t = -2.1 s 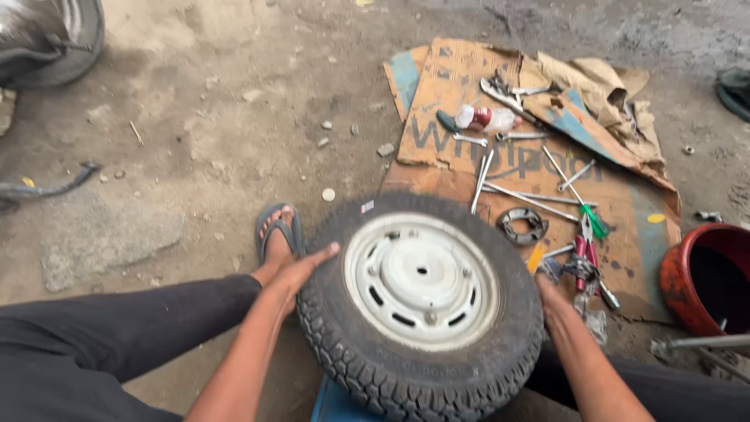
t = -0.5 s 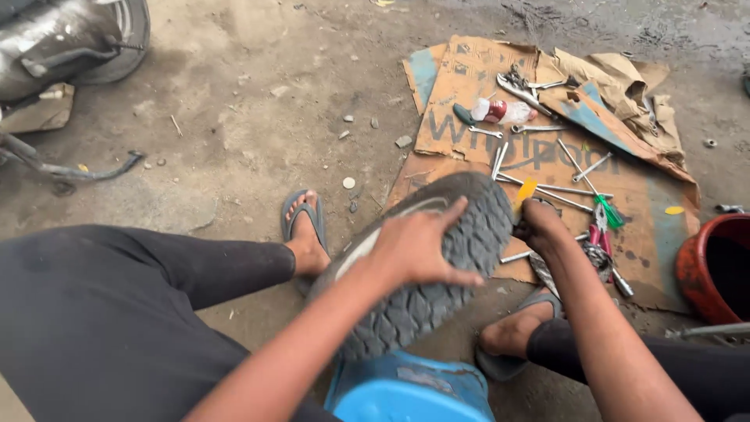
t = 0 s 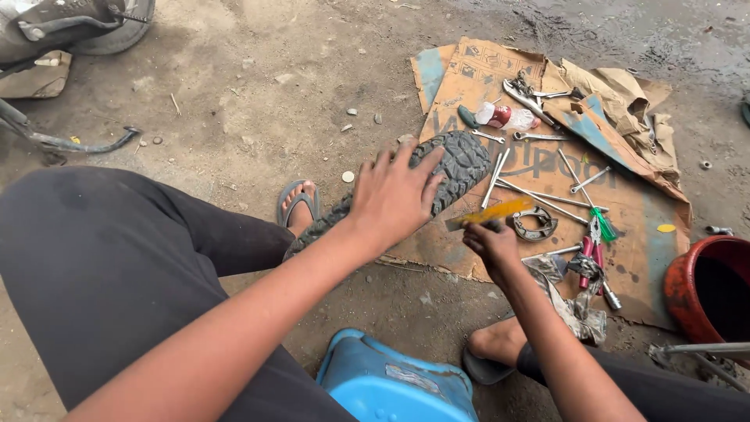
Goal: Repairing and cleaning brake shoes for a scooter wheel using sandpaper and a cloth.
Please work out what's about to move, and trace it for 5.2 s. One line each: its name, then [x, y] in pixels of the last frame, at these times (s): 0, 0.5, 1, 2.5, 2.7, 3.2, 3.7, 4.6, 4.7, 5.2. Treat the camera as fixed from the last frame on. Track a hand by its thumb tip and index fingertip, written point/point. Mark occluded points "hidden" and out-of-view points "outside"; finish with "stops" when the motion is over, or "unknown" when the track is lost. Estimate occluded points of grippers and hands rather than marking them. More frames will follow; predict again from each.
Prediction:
scooter wheel with black tyre and white rim: [393, 199] [384, 192] [379, 191] [384, 178] stops
flat yellow-handled scraper blade: [492, 212] [449, 217] [431, 208] [434, 198] [431, 201] [433, 198] [436, 204] [431, 208] [433, 202] [441, 202]
left hand: [438, 182]/[435, 145] [430, 180]/[417, 105] [427, 165]/[414, 98] [433, 165]/[419, 98] stops
right hand: [471, 224]/[470, 223] [424, 222]/[425, 219] [418, 204]/[416, 197] [415, 207]/[419, 206] [416, 207]/[419, 207] [415, 208]/[420, 209] [419, 212]/[422, 212] stops

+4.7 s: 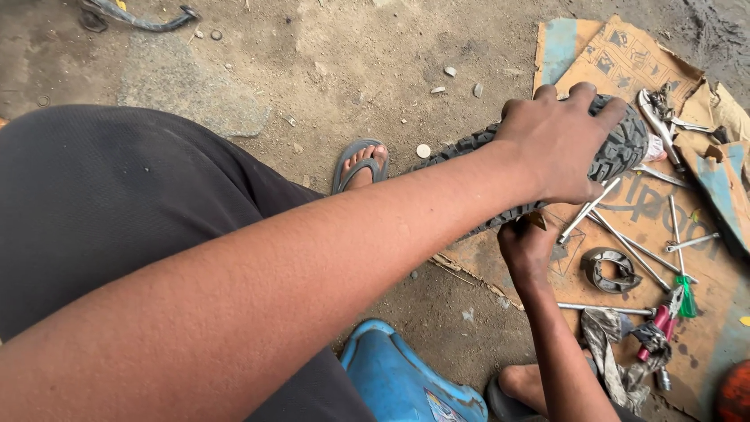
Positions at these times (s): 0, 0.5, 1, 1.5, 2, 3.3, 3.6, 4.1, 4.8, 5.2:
scooter wheel with black tyre and white rim: [516, 183] [516, 185] [521, 187] [525, 188] [518, 191] [533, 192] [532, 198] [529, 198] stops
flat yellow-handled scraper blade: [536, 219] [542, 220] [537, 223] [532, 227] [539, 216] [551, 219] [533, 227] [525, 231] [530, 226] [534, 224]
right hand: [512, 226]/[516, 229] [511, 228]/[515, 222] [506, 224]/[513, 223] [502, 222]/[508, 212] [493, 227]/[496, 230] [498, 227]/[494, 230] [495, 225]/[490, 229] [492, 226]/[489, 233] stops

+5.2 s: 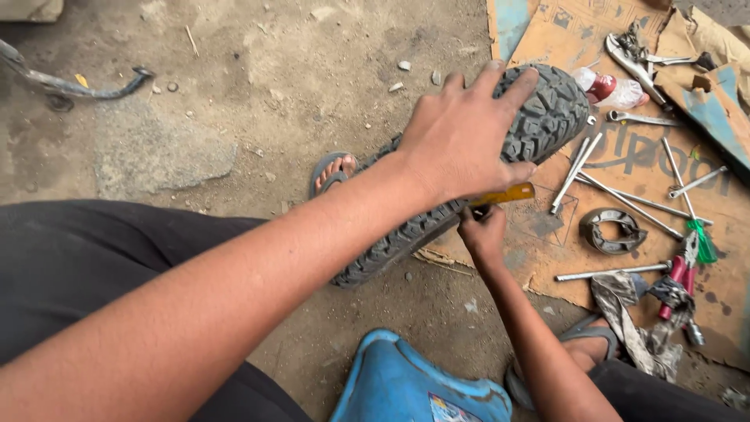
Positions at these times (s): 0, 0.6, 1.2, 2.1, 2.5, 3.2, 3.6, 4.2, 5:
scooter wheel with black tyre and white rim: [457, 178] [467, 174] [466, 177] [468, 178] [471, 174] [485, 193] [487, 185] [493, 195] [499, 305]
flat yellow-handled scraper blade: [504, 196] [490, 201] [481, 210] hidden hidden [508, 197] [492, 191] [632, 218] [644, 196]
left hand: [525, 174]/[526, 68] [525, 169]/[533, 66] [531, 175]/[535, 64] [527, 180]/[534, 72] [529, 186]/[532, 76] [532, 184]/[538, 80] [532, 180]/[537, 77] [542, 188]/[542, 87] [624, 407]/[672, 362]
right hand: [458, 208]/[458, 213] [453, 214]/[454, 222] [451, 223]/[455, 229] [461, 211]/[467, 202] [458, 206]/[466, 197] [454, 211]/[460, 214] [453, 210]/[459, 212] [612, 224]/[603, 231] [671, 219]/[612, 241]

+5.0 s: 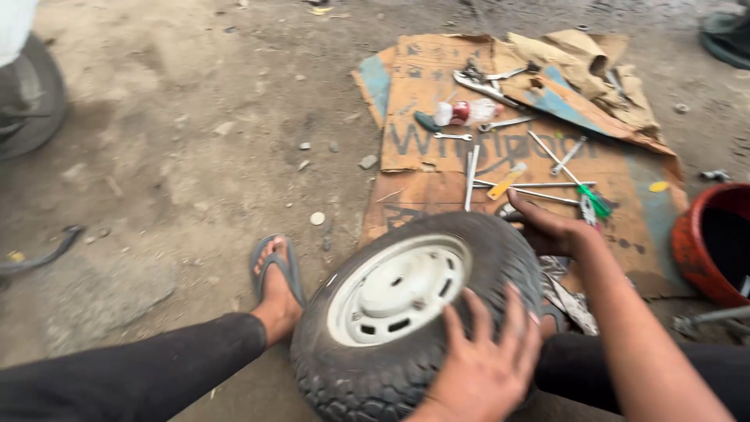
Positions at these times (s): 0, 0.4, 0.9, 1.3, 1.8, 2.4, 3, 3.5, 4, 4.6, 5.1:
scooter wheel with black tyre and white rim: [412, 314] [402, 326] [398, 321] [396, 281] [391, 285] [383, 287] stops
spring-linked pair of brake shoes: [513, 212] [513, 212] [513, 212] [513, 212] [516, 219] [520, 224] [512, 248] [494, 351] [490, 369] [492, 374] [475, 372]
left hand: [506, 357]/[517, 304] [465, 402]/[477, 380] [303, 290]/[287, 311] [285, 248]/[270, 252] [325, 270]/[305, 269] [487, 265]/[480, 255] [495, 228]/[485, 221] [496, 339]/[483, 321] [487, 372]/[478, 353] [476, 370]/[470, 345] [472, 370]/[455, 337]
right hand: [513, 192]/[492, 224] [475, 250]/[472, 263] [470, 249]/[469, 265] [477, 216]/[470, 230] [517, 216]/[516, 224] [522, 241]/[522, 216] [519, 203]/[504, 226] [543, 317]/[517, 301] [517, 349]/[499, 336] [515, 325]/[497, 312] [491, 324]/[481, 320]

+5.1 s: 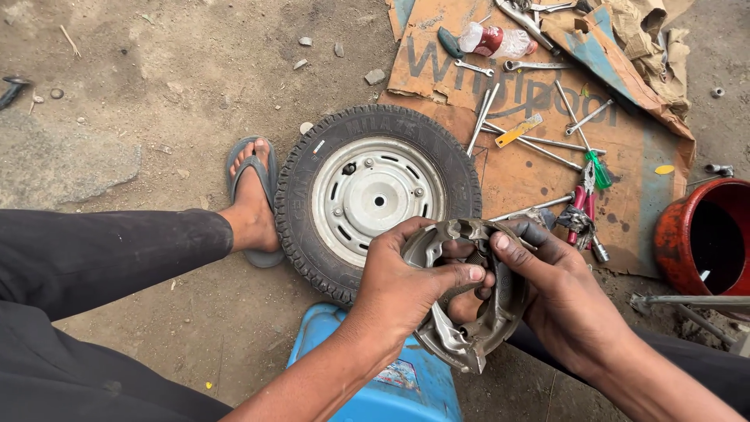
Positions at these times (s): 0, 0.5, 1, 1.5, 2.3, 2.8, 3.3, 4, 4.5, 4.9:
spring-linked pair of brake shoes: [466, 292] [463, 285] [459, 277] [476, 244] [472, 263] [488, 282] [472, 285] [498, 292] [497, 284] [510, 276]
left hand: [478, 275]/[466, 243] [467, 256]/[454, 238] [465, 247]/[452, 233] [466, 236]/[443, 206] [466, 235]/[463, 193] [507, 266]/[525, 210] [429, 229]/[446, 233] [456, 244]/[475, 257] [480, 262]/[478, 245] [500, 287]/[482, 236]
right hand: [505, 239]/[493, 236] [503, 233]/[492, 232] [494, 234]/[479, 230] [496, 261]/[503, 232] [475, 322]/[453, 272] [499, 331]/[475, 300] [521, 345]/[514, 280] [520, 290]/[519, 256] [508, 274]/[510, 264] [510, 270]/[508, 260]

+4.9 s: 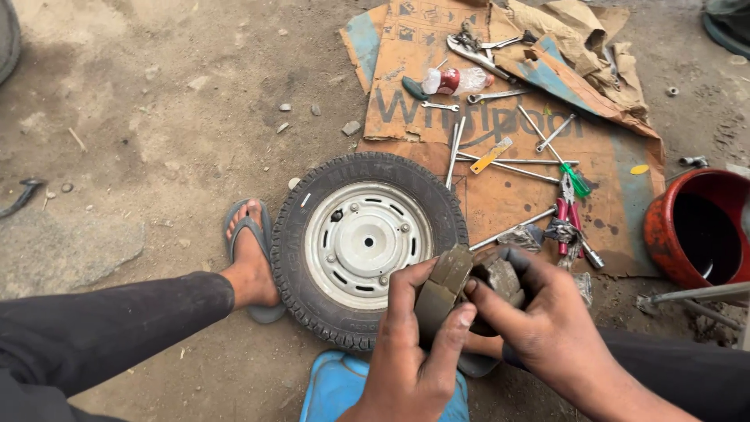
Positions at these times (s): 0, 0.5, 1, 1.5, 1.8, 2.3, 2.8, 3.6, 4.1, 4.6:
spring-linked pair of brake shoes: [469, 299] [469, 291] [489, 295] [496, 287] [487, 287] [465, 265] [471, 266] [471, 282] [449, 267] [448, 291]
left hand: [461, 310]/[441, 264] [447, 274]/[447, 244] [457, 280]/[460, 245] [472, 290]/[473, 249] [477, 284]/[460, 247] [434, 258]/[429, 240] [445, 259]/[435, 240] [429, 268]/[423, 253] [428, 263]/[420, 239] [393, 249]/[424, 262]
right hand: [476, 292]/[475, 281] [478, 290]/[471, 271] [496, 285]/[487, 284] [502, 298]/[497, 287] [490, 289]/[486, 267] [470, 275]/[494, 239] [473, 267]/[486, 245] [469, 283]/[474, 247] [455, 267]/[452, 250] [450, 285]/[458, 257]

